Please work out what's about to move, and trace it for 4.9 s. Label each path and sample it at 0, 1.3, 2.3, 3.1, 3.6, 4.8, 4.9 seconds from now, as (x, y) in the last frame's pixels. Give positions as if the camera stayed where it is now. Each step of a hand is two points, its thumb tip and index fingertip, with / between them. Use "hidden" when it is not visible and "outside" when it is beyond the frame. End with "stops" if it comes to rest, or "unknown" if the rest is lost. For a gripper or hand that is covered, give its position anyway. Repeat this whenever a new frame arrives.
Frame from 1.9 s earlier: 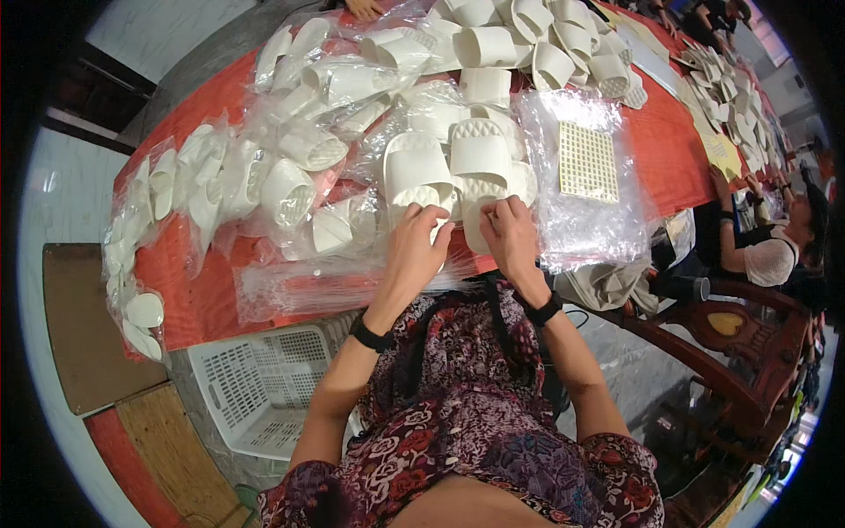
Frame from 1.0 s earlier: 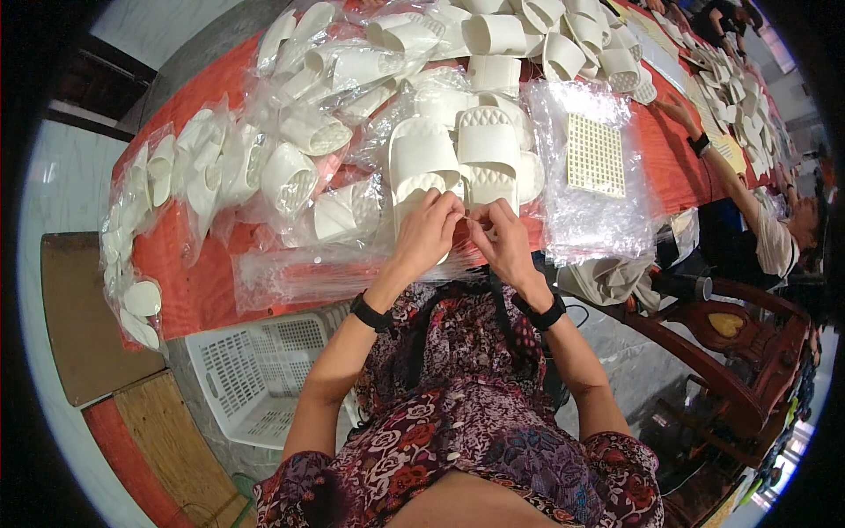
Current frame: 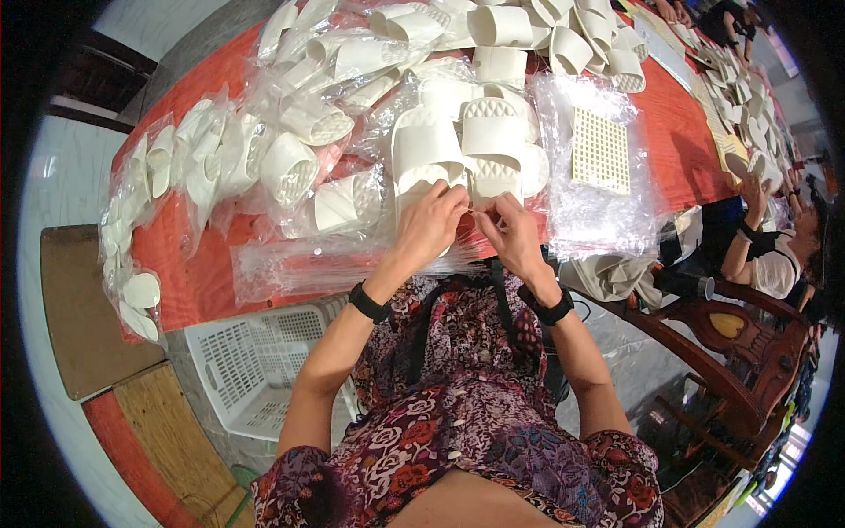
white slide slipper: (428, 166) (428, 168) (426, 172) (426, 172) (426, 172) (432, 196) (431, 196)
thin plastic loop fastener: hidden hidden (431, 259) (447, 228) (467, 209) hidden hidden
left hand: (460, 206)/(458, 204) (458, 206)/(459, 203) (399, 235)/(412, 244) (441, 209)/(463, 221) (457, 196)/(466, 194) (432, 156)/(425, 144) (438, 150)/(436, 137)
right hand: (480, 216)/(483, 211) (479, 214)/(486, 209) (456, 285)/(455, 274) (454, 247)/(454, 240) (475, 224)/(472, 230) (482, 158)/(476, 177) (486, 171)/(479, 190)

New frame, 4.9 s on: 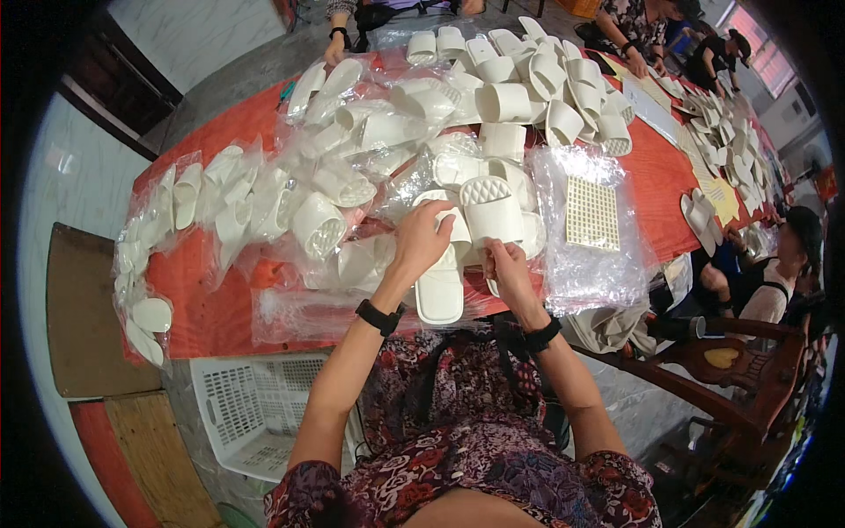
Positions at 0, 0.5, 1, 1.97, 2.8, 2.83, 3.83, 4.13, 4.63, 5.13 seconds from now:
white slide slipper: (441, 259) (439, 261) (439, 262) (438, 255) (435, 255) (435, 255) (435, 255) (440, 253) (439, 252) (445, 281)
white slide slipper: (495, 230) (495, 239) (493, 241) (487, 281) stops
thin plastic loop fastener: hidden hidden hidden (447, 234) (452, 244) (452, 245) (457, 225) stops
left hand: (449, 218)/(447, 206) (467, 210)/(467, 210) (452, 199)/(449, 200) (430, 246)/(429, 252) (454, 249)/(450, 249) (452, 248)/(450, 249) (452, 262)/(456, 256) (452, 262)/(453, 255) (450, 262)/(453, 258) (453, 237)/(443, 229)
right hand: (490, 237)/(483, 253) (490, 239)/(485, 245) (488, 248)/(478, 254) (463, 228)/(460, 224) (456, 233)/(448, 233) (456, 234)/(448, 233) (464, 229)/(465, 225) (459, 225)/(459, 222) (455, 220)/(454, 219) (461, 218)/(455, 219)

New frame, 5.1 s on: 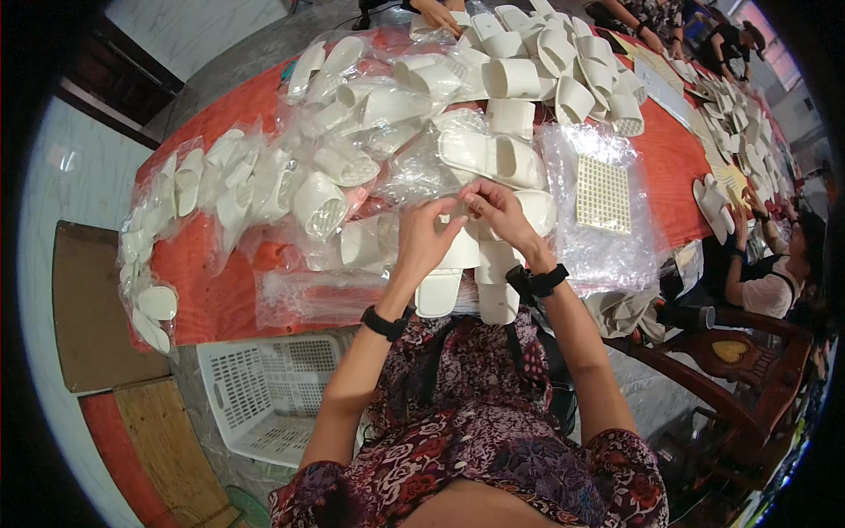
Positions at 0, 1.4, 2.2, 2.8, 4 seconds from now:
white slide slipper: (446, 257) (446, 257) (446, 257) (446, 257) (467, 262)
thin plastic loop fastener: (459, 201) (465, 222) (464, 219) (460, 220) hidden
right hand: (468, 196)/(462, 197) (469, 224)/(479, 225) (465, 223)/(473, 223) (464, 223)/(471, 224) (472, 277)/(480, 261)

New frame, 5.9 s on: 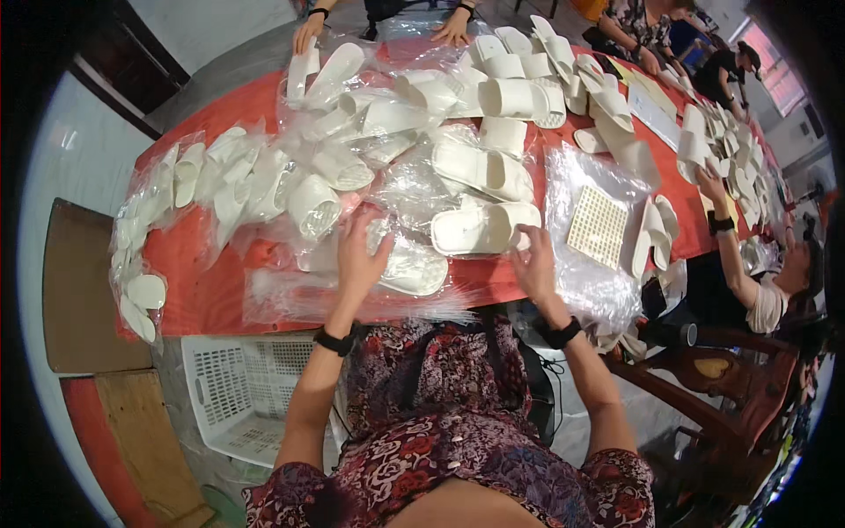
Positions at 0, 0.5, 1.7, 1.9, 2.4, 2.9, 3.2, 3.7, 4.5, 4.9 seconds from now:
white slide slipper: (483, 170) (483, 170) (483, 170) (483, 170) (473, 198) (444, 206) (410, 247) (438, 268) (422, 294) (424, 299)
white slide slipper: (486, 228) (484, 228) (482, 258) (482, 258) (473, 260) (462, 265) (458, 270) (477, 279) (479, 260) (474, 273)
clear plastic bag: (416, 198) (426, 193) (419, 218) (419, 218) (422, 224) (434, 254) (422, 295) (432, 292) (436, 250) (437, 211)
left hand: (383, 237)/(370, 220) (429, 203)/(422, 193) (413, 259)/(416, 259) (383, 227)/(380, 217) (405, 183)/(397, 170) (402, 181)/(404, 179) (340, 305)/(340, 306) (372, 269)/(369, 255) (376, 226)/(376, 221) (363, 204)/(364, 192)
right hand: (519, 247)/(525, 226) (448, 251)/(445, 227) (554, 219)/(555, 219) (542, 221)/(543, 221) (511, 255)/(523, 229) (508, 262)/(506, 255) (490, 263)/(482, 253) (517, 237)/(521, 226) (504, 194)/(507, 195) (513, 150)/(516, 144)

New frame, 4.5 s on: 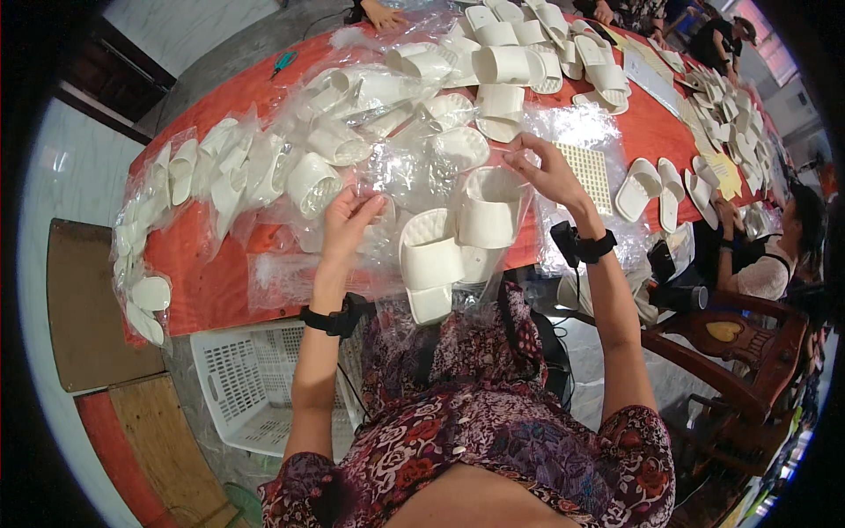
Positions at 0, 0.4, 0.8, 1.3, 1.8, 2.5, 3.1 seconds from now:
clear plastic bag: (442, 218) (441, 176) (420, 128) (367, 103) (303, 144) (427, 303) (483, 293)
left hand: (378, 198)/(378, 193) (364, 175)/(365, 163) (379, 172)/(386, 166) (357, 172)/(363, 167) (317, 179)/(312, 172) (362, 240)/(364, 239) (396, 223)/(402, 221)
right hand: (508, 157)/(511, 158) (515, 110)/(518, 104) (545, 113)/(565, 90) (478, 129)/(474, 121) (439, 174)/(430, 167) (448, 239)/(416, 251) (543, 211)/(535, 216)

